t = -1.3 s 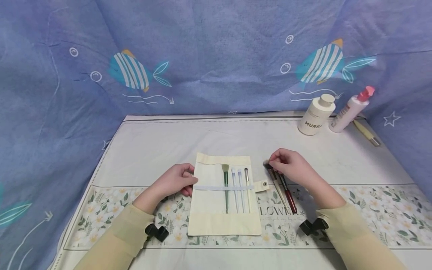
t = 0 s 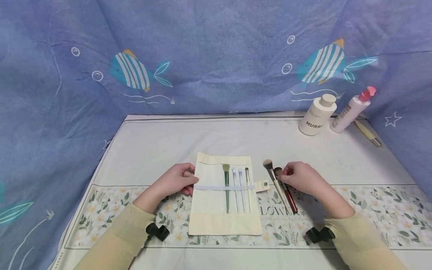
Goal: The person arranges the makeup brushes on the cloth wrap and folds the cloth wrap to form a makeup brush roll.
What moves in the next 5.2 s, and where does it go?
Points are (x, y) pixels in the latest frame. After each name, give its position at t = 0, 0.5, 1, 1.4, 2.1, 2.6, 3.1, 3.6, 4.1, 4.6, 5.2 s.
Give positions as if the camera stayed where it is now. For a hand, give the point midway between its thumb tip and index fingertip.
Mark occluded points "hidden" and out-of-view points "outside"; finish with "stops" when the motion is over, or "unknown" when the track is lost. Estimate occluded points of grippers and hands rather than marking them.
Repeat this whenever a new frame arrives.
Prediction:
red-handled makeup brush: (287, 191) (290, 190) (289, 187) (284, 183) (272, 179) (268, 178) (257, 172) (246, 169) (235, 166) (227, 166) (224, 167)
right hand: (284, 179) (284, 179) (285, 176) (281, 171) (268, 168) (263, 168) (257, 164) (249, 161) (240, 157) (233, 156) (231, 157)

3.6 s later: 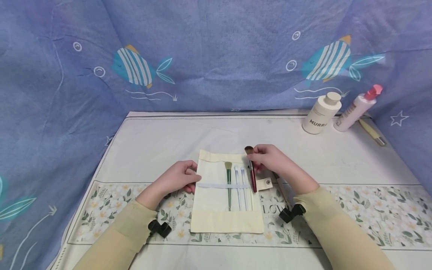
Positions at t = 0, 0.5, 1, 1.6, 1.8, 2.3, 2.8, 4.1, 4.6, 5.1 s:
red-handled makeup brush: (252, 170) (240, 166) (231, 165) (226, 165) (226, 165) (223, 170) (222, 173) (219, 183) (219, 187) (218, 189)
right hand: (251, 159) (243, 156) (235, 154) (233, 155) (230, 157) (227, 158) (227, 162) (225, 170) (223, 173) (223, 175)

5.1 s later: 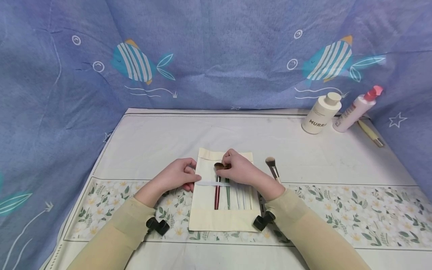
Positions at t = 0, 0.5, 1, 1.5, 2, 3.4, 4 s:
right hand: (222, 173) (221, 177) (219, 176) (221, 169) (236, 158) (274, 170) (275, 173)

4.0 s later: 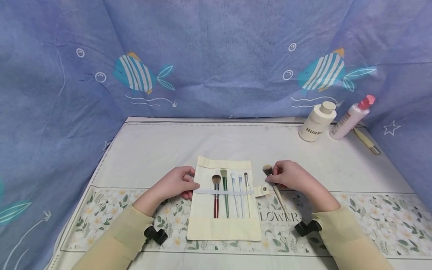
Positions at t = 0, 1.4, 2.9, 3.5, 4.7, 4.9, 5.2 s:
cream-handled makeup brush: (277, 191) (272, 179) (238, 171) (228, 170) (214, 165) (213, 167) (209, 174)
right hand: (272, 179) (266, 167) (237, 156) (230, 154) (221, 151) (219, 153) (216, 159)

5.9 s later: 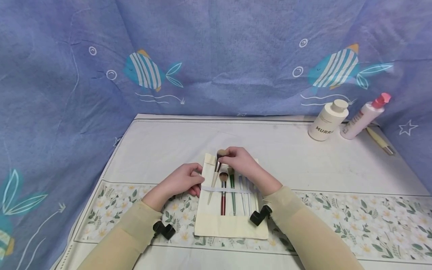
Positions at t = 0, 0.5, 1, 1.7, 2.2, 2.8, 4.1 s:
cream-handled makeup brush: (215, 176) (214, 179) (213, 183) (212, 185) (211, 187) (211, 189) (210, 192)
right hand: (220, 161) (218, 163) (216, 166) (215, 168) (214, 170) (211, 174) (211, 177)

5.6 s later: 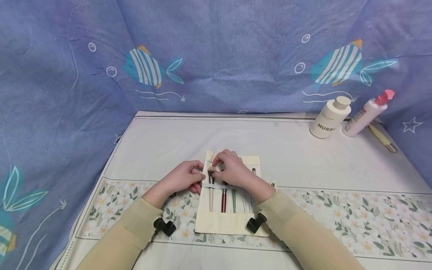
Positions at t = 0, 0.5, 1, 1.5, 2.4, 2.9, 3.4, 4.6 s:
right hand: (213, 171) (213, 173) (214, 170) (232, 160) (261, 177) (268, 190) (270, 188) (270, 184)

